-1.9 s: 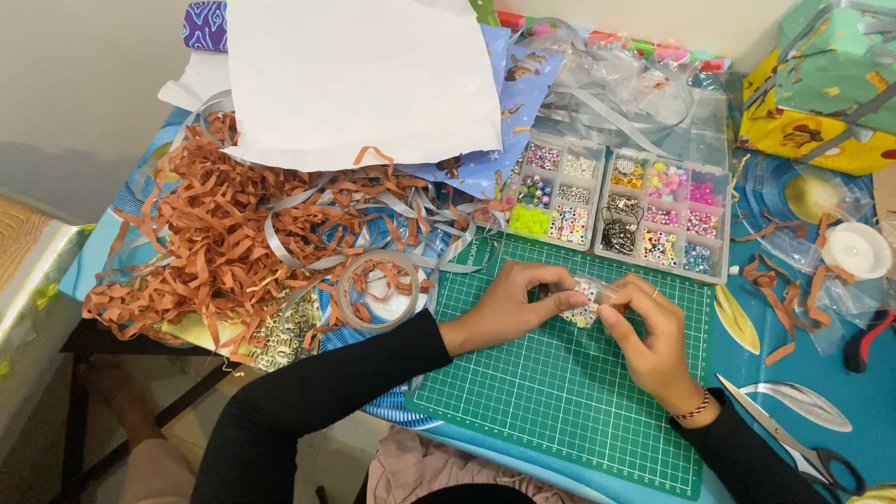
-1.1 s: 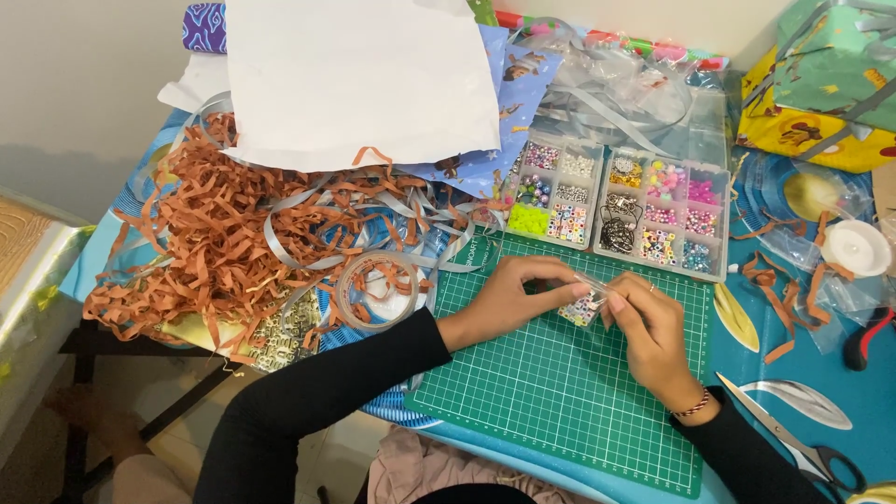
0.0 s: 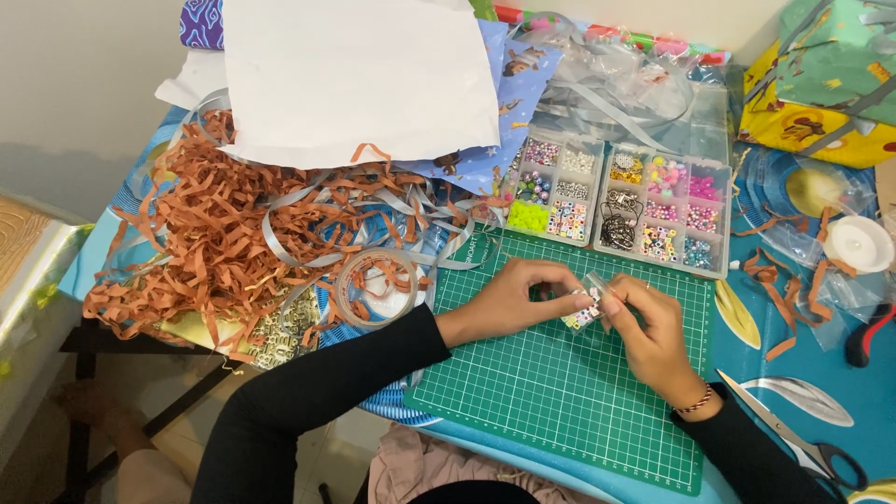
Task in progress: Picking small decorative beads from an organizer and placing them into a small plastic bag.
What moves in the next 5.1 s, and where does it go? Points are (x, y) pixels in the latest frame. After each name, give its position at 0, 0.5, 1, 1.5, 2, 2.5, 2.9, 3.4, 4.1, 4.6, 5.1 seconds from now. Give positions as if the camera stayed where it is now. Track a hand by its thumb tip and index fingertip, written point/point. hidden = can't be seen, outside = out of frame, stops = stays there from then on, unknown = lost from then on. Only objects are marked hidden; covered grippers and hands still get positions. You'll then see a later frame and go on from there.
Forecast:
small clear bag of white letter beads: (584, 308) (585, 301) (581, 313) (572, 319) (574, 324) (581, 313) stops
small clear zip bag for pink beads: hidden hidden hidden hidden hidden hidden (814, 258) (776, 224) (777, 228) (582, 348) (587, 350)
empty clear zip bag: hidden hidden hidden hidden hidden hidden hidden (781, 221) (849, 201) (824, 186) (824, 186)
left hand: (586, 305)/(584, 307) (589, 330)/(581, 317) (584, 300)/(586, 310) (579, 299)/(582, 306) (582, 303)/(578, 313) (582, 300)/(588, 295) (577, 297)/(590, 262) (579, 299)/(594, 271) (584, 314)/(601, 292) (591, 341)/(621, 345) (596, 353)/(612, 337)
right hand: (607, 294)/(606, 326) (618, 296)/(608, 324) (605, 298)/(605, 328) (595, 293)/(589, 317) (594, 296)/(592, 319) (704, 242)/(696, 245) (799, 259)/(810, 241) (806, 229)/(813, 213) (806, 231)/(812, 233) (588, 376)/(637, 370) (611, 342)/(608, 330)

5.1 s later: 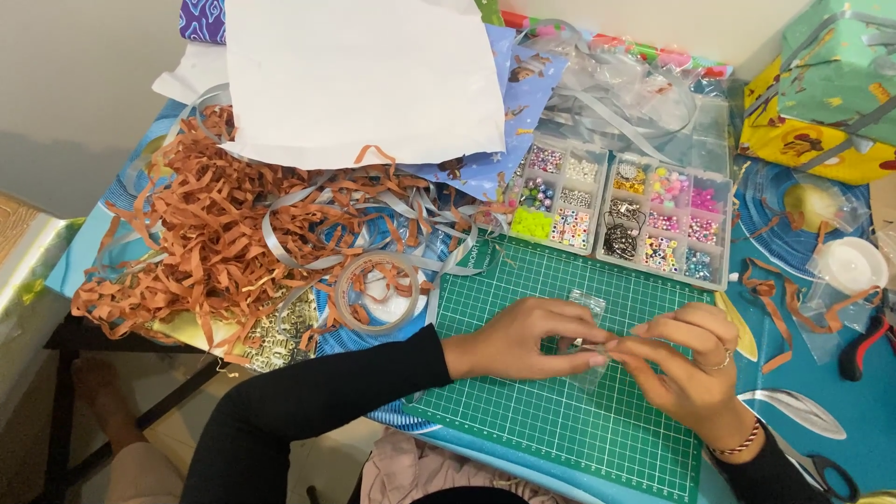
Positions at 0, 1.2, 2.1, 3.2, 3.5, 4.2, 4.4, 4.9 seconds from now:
small clear zip bag for pink beads: (591, 360) (592, 368) (603, 369) (598, 341) (602, 339) (603, 329) (602, 328) (596, 309)
left hand: (600, 362)/(616, 346) (592, 404)/(614, 375) (602, 396)/(620, 364) (603, 363)/(613, 339) (603, 360)/(612, 336) (602, 352)/(613, 322) (603, 351)/(613, 320) (593, 328)/(602, 301)
right hand: (616, 352)/(613, 340) (612, 393)/(598, 382) (670, 390)/(634, 370) (778, 133)/(743, 164) (732, 188)/(727, 198) (723, 191)/(714, 193) (708, 193)/(695, 191) (709, 180)/(710, 183)

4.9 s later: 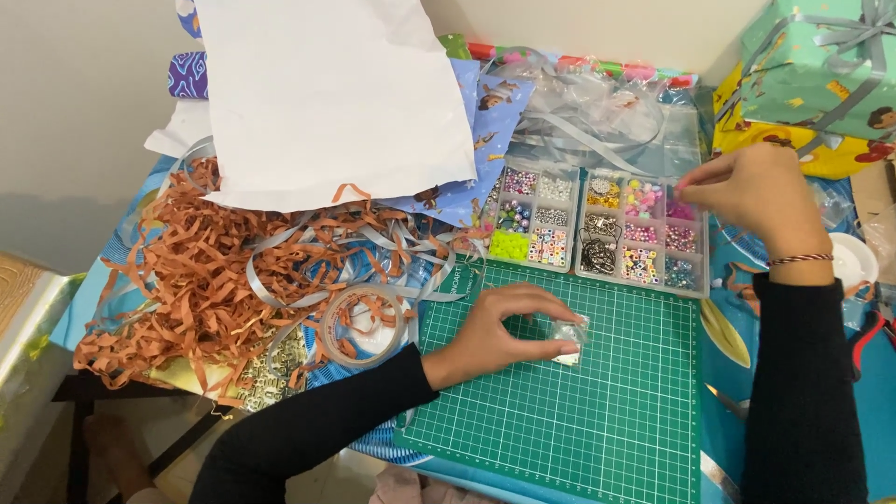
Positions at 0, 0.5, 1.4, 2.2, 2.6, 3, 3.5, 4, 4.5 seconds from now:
pinch of pink beads: (678, 195) (570, 292) (570, 309) hidden hidden hidden hidden hidden hidden
pinch of pink beads: hidden hidden hidden hidden hidden hidden (624, 246) (572, 312) hidden
left hand: (569, 350)/(576, 322) (568, 342)/(568, 301) stops
right hand: (678, 190)/(681, 193) (577, 300)/(564, 302) (580, 312)/(566, 315) (694, 206)/(674, 207) (667, 207)/(674, 204) (673, 209)/(675, 206) (629, 247)/(621, 252) (576, 311)/(572, 316) (574, 291)/(578, 291)

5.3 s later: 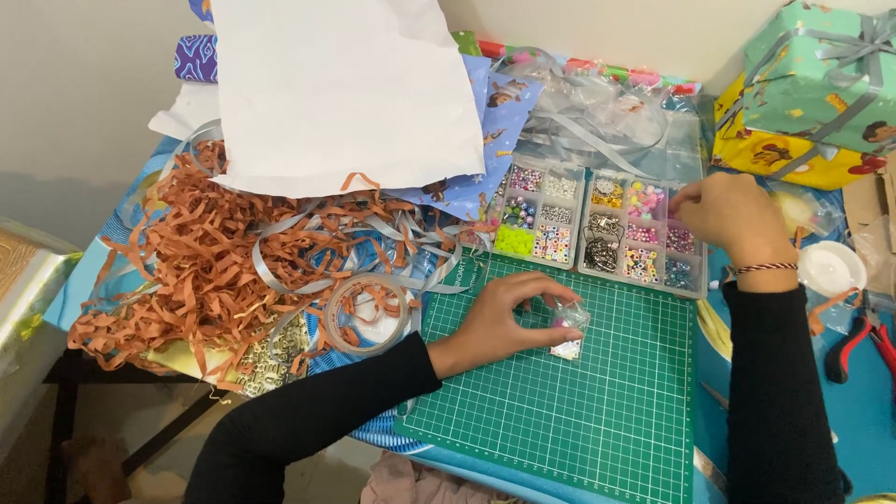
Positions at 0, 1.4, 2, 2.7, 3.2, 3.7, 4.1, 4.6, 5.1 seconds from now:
pinch of pink beads: hidden hidden (680, 206) (577, 289) (574, 303) hidden hidden hidden hidden
right hand: (687, 211)/(669, 219) (670, 210)/(671, 223) (693, 202)/(680, 206) (585, 282)/(585, 294) (580, 299)/(574, 307) (579, 305)/(576, 305) (586, 313)/(571, 302) (662, 212)/(659, 216) (692, 208)/(670, 209)

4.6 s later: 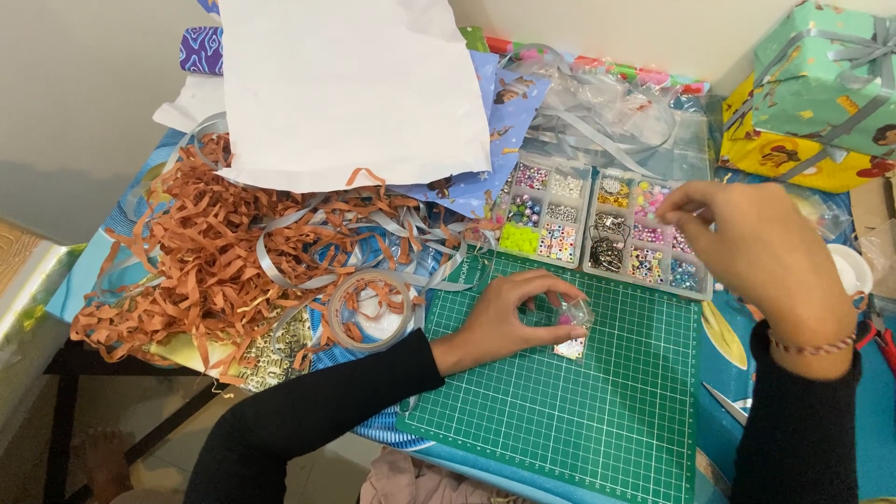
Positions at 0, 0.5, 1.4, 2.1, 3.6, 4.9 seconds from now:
pinch of pink beads: hidden hidden hidden (679, 211) (584, 301) (580, 299)
right hand: (669, 212)/(667, 215) (699, 208)/(676, 209) (683, 205)/(676, 223) (678, 208)/(678, 220) (590, 301)/(586, 311) (593, 295)/(578, 301)

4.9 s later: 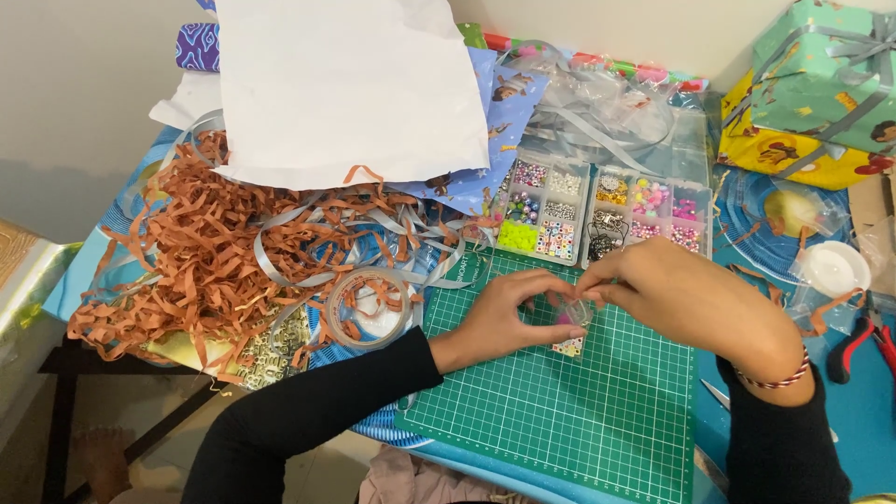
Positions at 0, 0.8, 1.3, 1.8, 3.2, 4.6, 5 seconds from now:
pinch of pink beads: hidden hidden hidden (679, 207) (577, 281) (574, 305) hidden
right hand: (592, 292)/(577, 298) (722, 211)/(699, 214) (704, 208)/(685, 214) (687, 206)/(672, 216) (579, 275)/(572, 288) (584, 302)/(579, 305) (678, 210)/(676, 227)

